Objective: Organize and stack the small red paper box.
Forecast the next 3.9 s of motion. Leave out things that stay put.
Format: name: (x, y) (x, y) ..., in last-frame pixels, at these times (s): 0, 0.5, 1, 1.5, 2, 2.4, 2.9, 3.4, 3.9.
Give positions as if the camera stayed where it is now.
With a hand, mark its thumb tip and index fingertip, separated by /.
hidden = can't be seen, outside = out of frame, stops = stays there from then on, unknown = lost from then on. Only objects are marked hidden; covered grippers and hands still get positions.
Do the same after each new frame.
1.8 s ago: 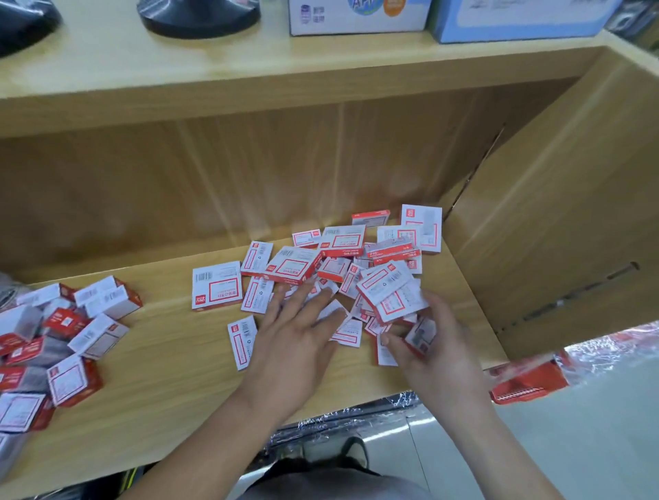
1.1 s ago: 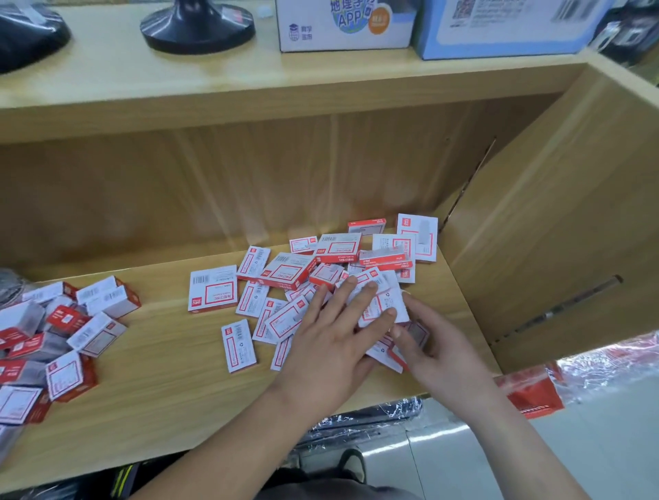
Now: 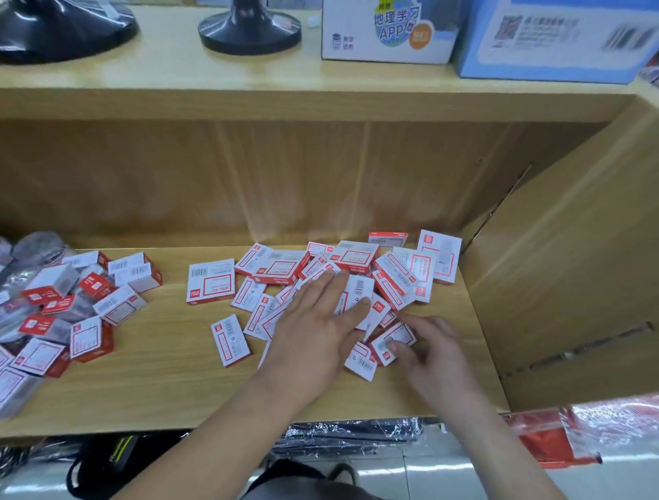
red and white staple box: (439, 255) (439, 255) (439, 255) (439, 255) (439, 255) (422, 258) (421, 255) (423, 247) (419, 229)
red and white staple box: (416, 270) (416, 270) (412, 269) (410, 280) (413, 304) (422, 323) stops
red and white staple box: (353, 297) (332, 282) (340, 293) (349, 305) (359, 318) stops
left hand: (354, 337)/(357, 306) (334, 320)/(334, 298) (368, 298)/(372, 268) (381, 308)/(376, 293) (410, 280)/(388, 275) (419, 291)/(396, 269) (410, 265)/(405, 266) (379, 257)/(372, 250) (425, 313)/(405, 294)
right hand: (389, 347)/(392, 317) (400, 292)/(409, 286) (393, 268)/(414, 246) (411, 284)/(413, 262) (432, 310)/(429, 299) (430, 283)/(429, 261) (425, 275)/(425, 234) (432, 251)/(433, 237) (433, 267)/(435, 244)

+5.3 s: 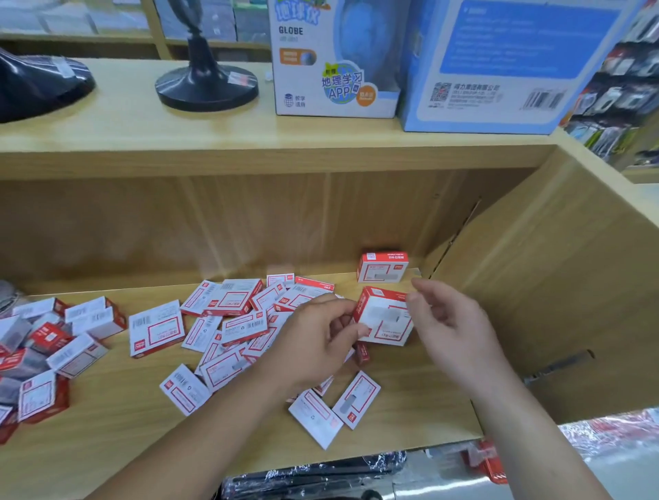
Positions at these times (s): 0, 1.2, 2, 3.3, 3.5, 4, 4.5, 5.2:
red and white staple box: (384, 315) (366, 297) (388, 281) (388, 269) stops
red and white staple box: hidden hidden hidden (283, 331) (276, 339) (272, 345) (266, 323) (361, 302)
left hand: (363, 325)/(367, 317) (352, 300)/(348, 280) (362, 284)/(353, 275) (296, 355)/(271, 312) (281, 375)/(273, 310) (273, 371)/(277, 350) (272, 303)/(272, 294) (341, 318)/(347, 305)
right hand: (409, 296)/(406, 287) (379, 308)/(386, 276) (398, 287)/(405, 270) (325, 325)/(334, 309) (320, 317)/(323, 316) (281, 324)/(295, 304) (285, 351)/(280, 326) (372, 301)/(387, 274)

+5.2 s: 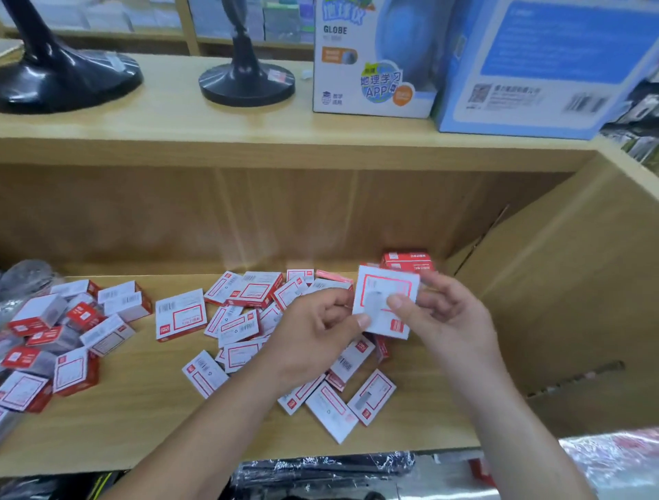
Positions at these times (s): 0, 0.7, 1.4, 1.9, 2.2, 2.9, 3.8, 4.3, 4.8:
red and white staple box: (385, 301) (412, 294) (414, 281) stops
red and white staple box: (351, 358) (347, 350) (368, 333) (400, 322) (369, 325) (438, 307) (418, 299) (417, 294) (417, 294)
red and white staple box: (327, 293) (327, 293) (327, 293) (327, 293) (327, 293) (327, 293) (327, 293) (333, 297) (351, 312)
left hand: (363, 316)/(370, 303) (367, 370)/(336, 324) (374, 374)/(358, 296) (366, 310)/(368, 311) (354, 311)/(351, 319) (372, 326)/(374, 302) (333, 360)/(350, 328) (351, 319)/(323, 296) (342, 302)/(348, 280)
right hand: (395, 301)/(412, 274) (404, 304)/(426, 280) (393, 308)/(396, 304) (409, 341)/(398, 319) (394, 351)/(388, 335) (448, 319)/(455, 303) (422, 313)/(438, 280) (386, 316)/(380, 304) (360, 306)/(351, 276)

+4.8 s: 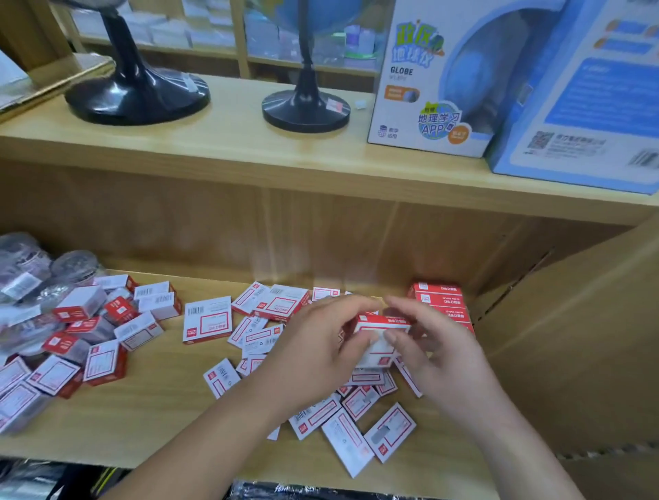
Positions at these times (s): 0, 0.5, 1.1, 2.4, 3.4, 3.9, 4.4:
red and white staple box: (379, 339) (369, 359) (445, 362) (442, 365) (400, 302) (362, 300) (371, 314)
thin small red and white box: (409, 376) (409, 376) (409, 376) (392, 374) (374, 383) stops
left hand: (372, 329)/(379, 307) (350, 355)/(359, 342) (407, 467)/(414, 398) (386, 418)/(386, 382) (356, 339)/(359, 319) (355, 307)/(350, 290) (360, 311)/(360, 293)
right hand: (389, 334)/(384, 303) (382, 354)/(387, 322) (459, 354)/(466, 348) (462, 373)/(465, 358) (415, 293)/(412, 286) (384, 298)/(383, 291) (387, 311)/(386, 301)

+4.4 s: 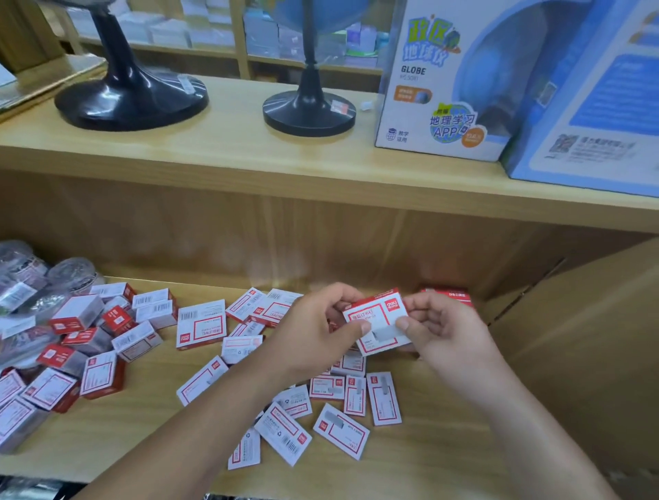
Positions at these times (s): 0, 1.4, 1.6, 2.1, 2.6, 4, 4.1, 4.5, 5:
red and white staple box: (378, 323) (395, 292) stops
red and white staple box: (278, 307) (278, 307) (278, 307) (278, 307) (278, 307) (341, 321) (365, 317) (409, 338) (395, 325)
red and white staple box: (201, 324) (201, 324) (201, 324) (201, 324) (203, 314) (290, 305) (308, 314) (340, 326) (333, 328)
thin small red and white box: (341, 431) (341, 431) (333, 413) hidden hidden (343, 432) stops
left hand: (368, 322)/(367, 302) (291, 392)/(280, 375) (274, 464)/(248, 409) (245, 445)/(235, 407) (198, 349)/(202, 339) (264, 307)/(273, 296) (281, 315)/(293, 303) (332, 303)/(335, 291) (324, 330)/(333, 309)
right hand: (396, 321)/(395, 311) (364, 376)/(372, 358) (307, 417)/(315, 384) (284, 434)/(289, 398) (259, 360)/(264, 340) (353, 315)/(365, 309) (378, 313)/(384, 307) (404, 319)/(412, 307) (399, 316)/(390, 303)

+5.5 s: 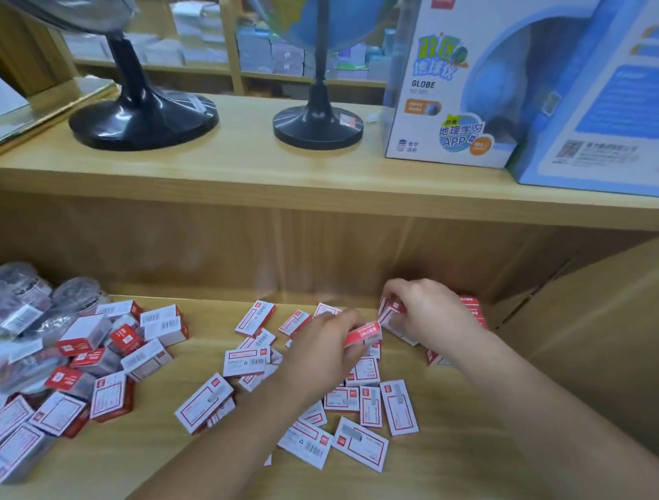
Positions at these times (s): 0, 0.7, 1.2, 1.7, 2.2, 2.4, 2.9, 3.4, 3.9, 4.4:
red and white staple box: (396, 318) (399, 307) (406, 302) stops
red and white staple box: (362, 335) (363, 335) (409, 318) (397, 317) (407, 317) stops
thin small red and white box: (204, 402) (204, 402) (204, 402) (204, 402) (204, 402) (204, 402) (204, 402) (204, 402) (204, 402) (195, 386)
thin small red and white box: (398, 407) (398, 407) (398, 407) (398, 407) (398, 407) (398, 407) (398, 407) (398, 407) (396, 397) (386, 378)
thin small red and white box: (360, 444) (360, 444) (360, 444) (360, 444) (360, 444) (360, 444) (360, 444) (360, 444) (358, 441) (347, 415)
thin small red and white box: (306, 442) (306, 442) (306, 442) (306, 442) (306, 442) (306, 442) (306, 442) (306, 442) (306, 442) (297, 408)
left hand: (371, 338)/(364, 326) (355, 335)/(358, 320) (399, 325)/(399, 308) (383, 333)/(366, 314) (393, 317)/(373, 320) (391, 315)/(373, 319) (381, 325)/(374, 319) (377, 355)/(378, 342) (295, 474)/(292, 416) (280, 424)/(281, 384)
right hand: (391, 316)/(386, 299) (406, 312)/(411, 302) (440, 325)/(440, 311) (413, 322)/(411, 304) (421, 325)/(429, 307) (429, 320)/(438, 303) (433, 328)/(448, 304) (434, 341)/(448, 320) (338, 450)/(353, 397) (322, 418)/(339, 385)

